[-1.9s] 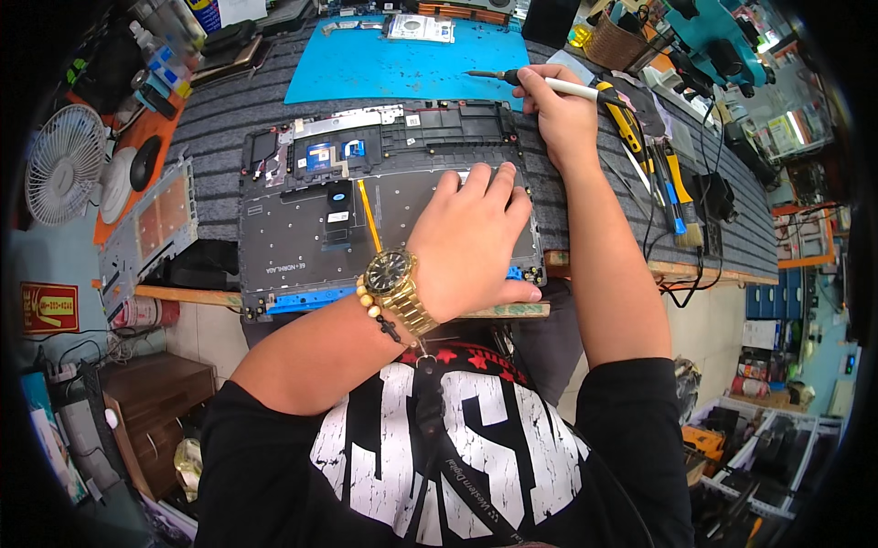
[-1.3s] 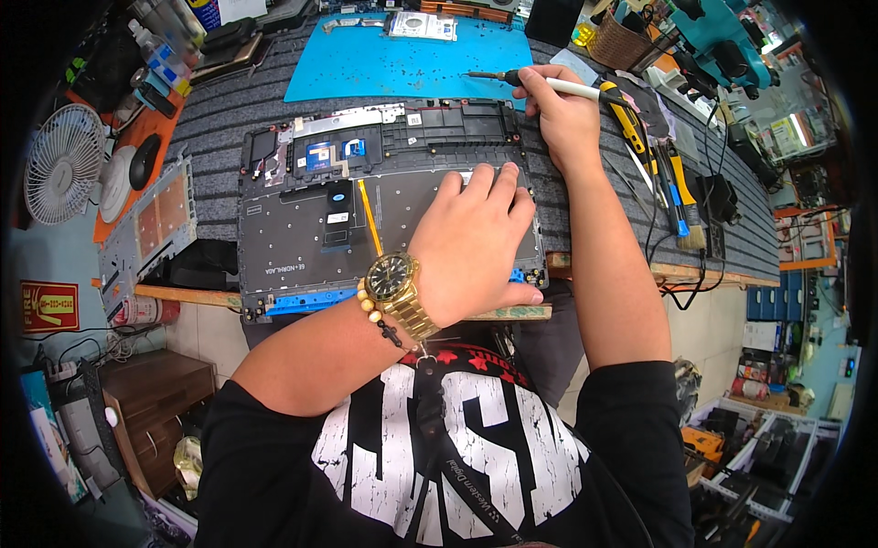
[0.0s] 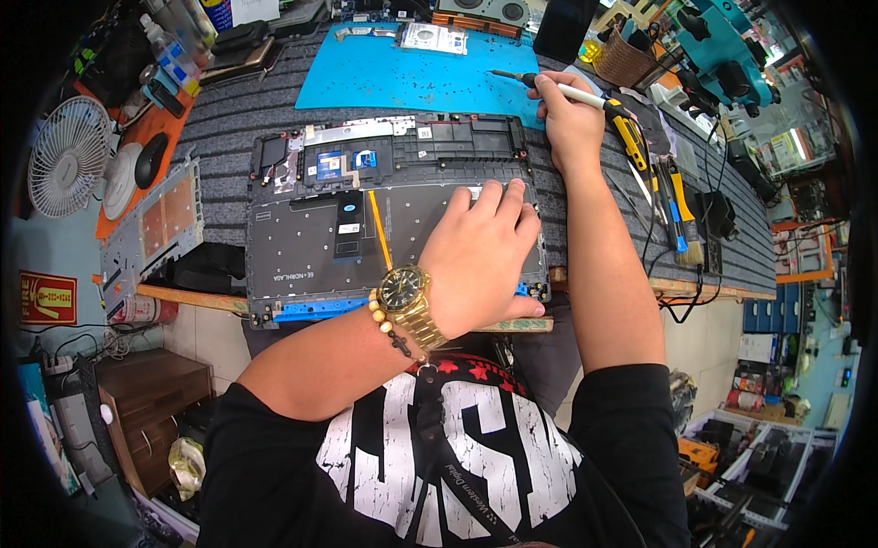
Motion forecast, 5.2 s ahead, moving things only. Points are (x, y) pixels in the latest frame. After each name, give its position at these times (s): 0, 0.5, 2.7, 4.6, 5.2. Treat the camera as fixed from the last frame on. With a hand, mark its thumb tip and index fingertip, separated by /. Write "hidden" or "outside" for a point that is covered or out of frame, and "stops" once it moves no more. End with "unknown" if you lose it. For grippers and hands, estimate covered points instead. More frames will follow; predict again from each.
white-handled soldering iron: (556, 86) hidden (608, 197) stops

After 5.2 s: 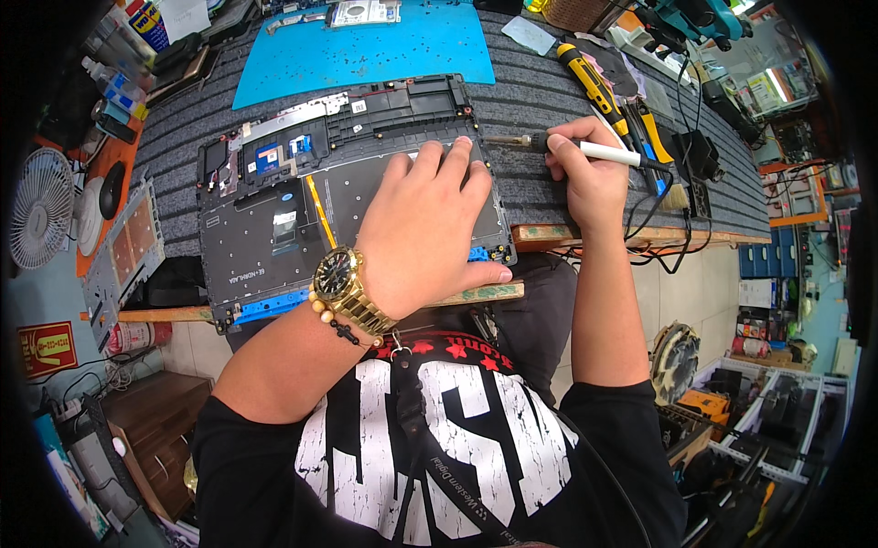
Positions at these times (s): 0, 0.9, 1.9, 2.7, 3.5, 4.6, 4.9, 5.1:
white-handled soldering iron: (569, 145) (570, 145) (592, 137) (597, 135) (525, 43) (499, 48) (542, 87) (549, 126)
right hand: (552, 137)/(556, 138) (552, 135)/(557, 138) (590, 128)/(590, 131) (598, 126)/(596, 128) (510, 32)/(510, 39) (482, 37)/(485, 44) (529, 76)/(530, 80) (538, 113)/(539, 117)

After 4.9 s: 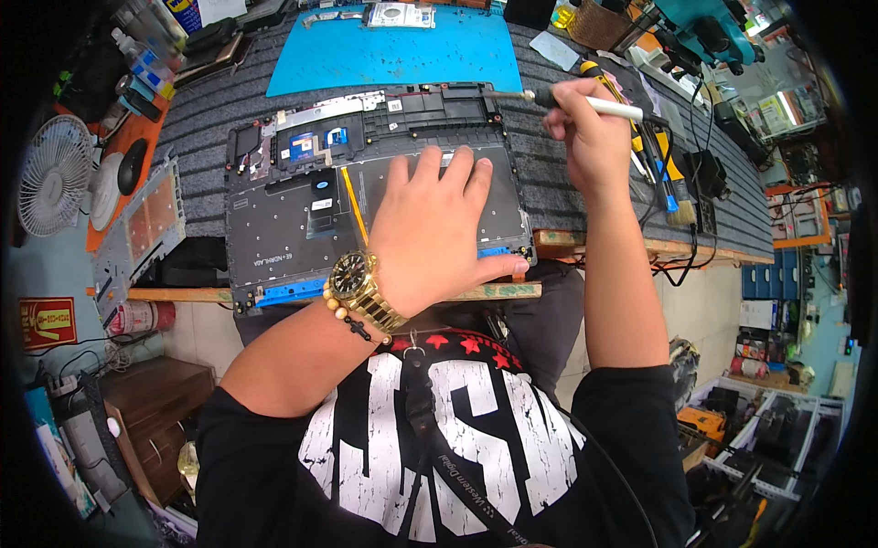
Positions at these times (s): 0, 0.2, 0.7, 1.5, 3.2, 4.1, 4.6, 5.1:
white-handled soldering iron: (568, 101) (572, 139) (568, 143) hidden (569, 147) stops
right hand: (557, 90)/(557, 94) (563, 125)/(563, 129) (555, 133)/(557, 137) unknown

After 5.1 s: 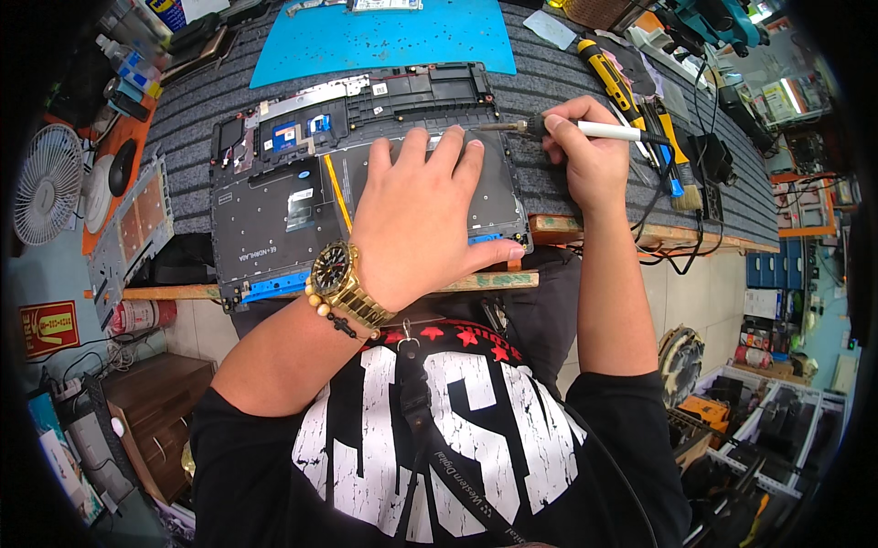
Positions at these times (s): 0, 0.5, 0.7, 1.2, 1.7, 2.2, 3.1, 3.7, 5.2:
white-handled soldering iron: (565, 127) (567, 127) (566, 128) (563, 127) (592, 118) (612, 118) (591, 40) (486, 35) hidden

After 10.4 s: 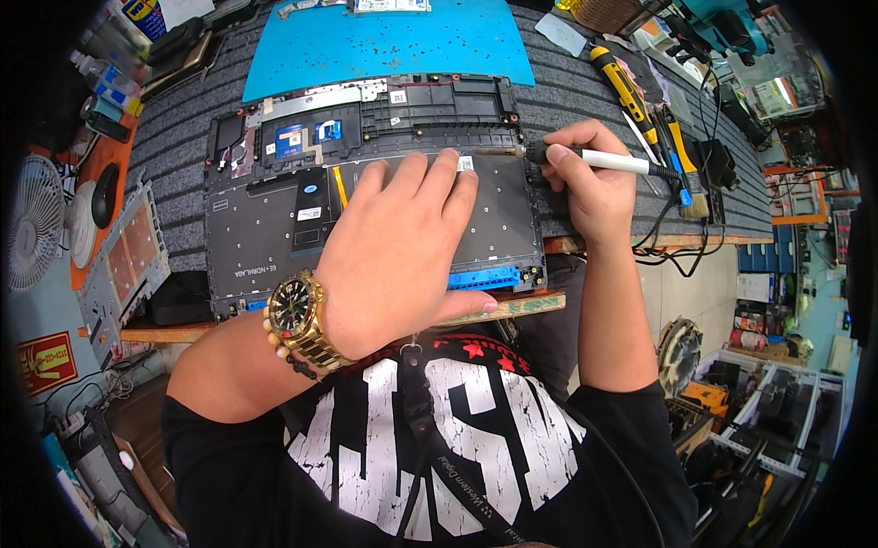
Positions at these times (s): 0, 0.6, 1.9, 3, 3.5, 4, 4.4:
white-handled soldering iron: (564, 155) (599, 142) (600, 76) hidden (525, 129) (533, 125) (578, 114)
left hand: (481, 298)/(468, 176) (493, 299)/(472, 182) (496, 294)/(433, 176) unknown
right hand: (549, 149)/(551, 144) (594, 133)/(592, 129) (607, 64)/(596, 65) unknown

